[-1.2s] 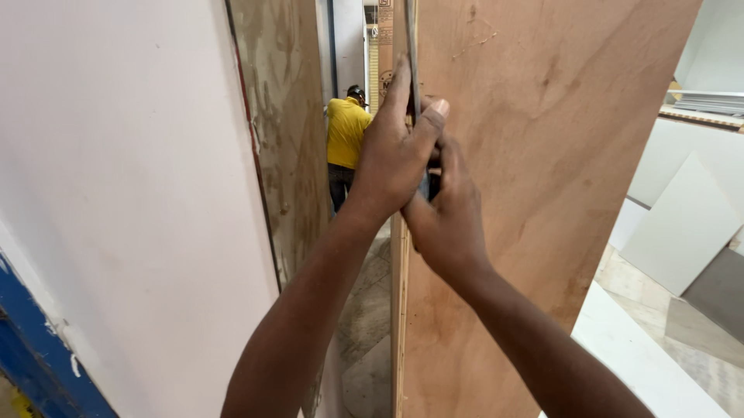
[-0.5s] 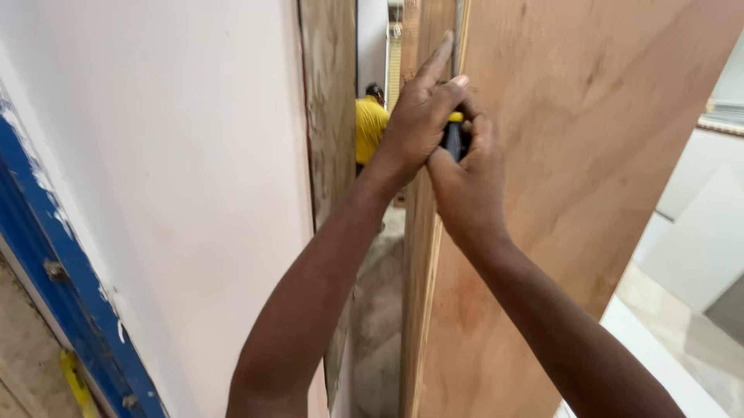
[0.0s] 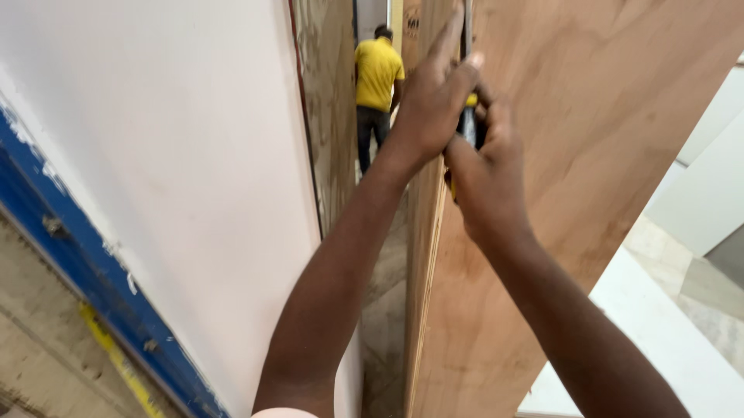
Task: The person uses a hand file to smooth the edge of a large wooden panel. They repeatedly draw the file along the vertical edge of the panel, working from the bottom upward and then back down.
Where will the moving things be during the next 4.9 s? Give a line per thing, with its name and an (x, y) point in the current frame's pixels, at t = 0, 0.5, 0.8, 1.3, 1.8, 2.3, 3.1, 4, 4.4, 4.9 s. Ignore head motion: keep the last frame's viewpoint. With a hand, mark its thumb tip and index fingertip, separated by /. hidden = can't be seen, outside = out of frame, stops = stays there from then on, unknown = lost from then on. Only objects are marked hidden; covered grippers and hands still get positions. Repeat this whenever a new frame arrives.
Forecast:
metal hand file with black and yellow handle: (468, 49) (417, 324) (408, 342) (408, 291) (412, 253) (399, 249) (405, 237) (402, 256) (415, 208) (413, 251)
left hand: (475, 66)/(461, 15) (420, 347)/(413, 317) (413, 363)/(405, 334) (414, 313)/(404, 279) (432, 335)/(409, 281) (400, 327)/(396, 267) (412, 308)/(403, 254) (408, 329)/(402, 276) (422, 266)/(414, 225) (422, 311)/(410, 266)
right hand: (452, 141)/(467, 85) (413, 390)/(423, 357) (407, 407)/(416, 372) (403, 361)/(413, 323) (422, 322)/(427, 288) (393, 316)/(407, 278) (402, 301)/(408, 269) (402, 327)/(406, 292) (414, 264)/(415, 238) (413, 305)/(412, 281)

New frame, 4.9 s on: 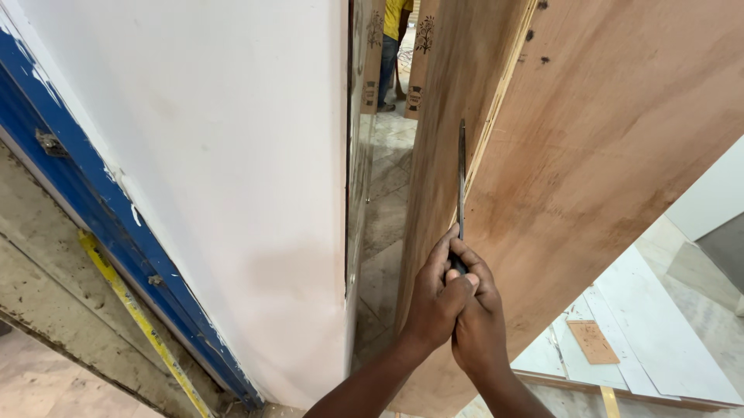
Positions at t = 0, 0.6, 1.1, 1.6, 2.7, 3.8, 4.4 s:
metal hand file with black and yellow handle: (462, 211) (452, 204) (453, 163) (451, 228) outside outside outside
left hand: (468, 279)/(455, 227) (458, 277)/(445, 223) (457, 208)/(450, 181) (461, 272)/(446, 228) outside outside outside
right hand: (455, 271)/(454, 244) (448, 273)/(448, 244) (446, 209)/(443, 186) (459, 285)/(453, 260) outside outside outside

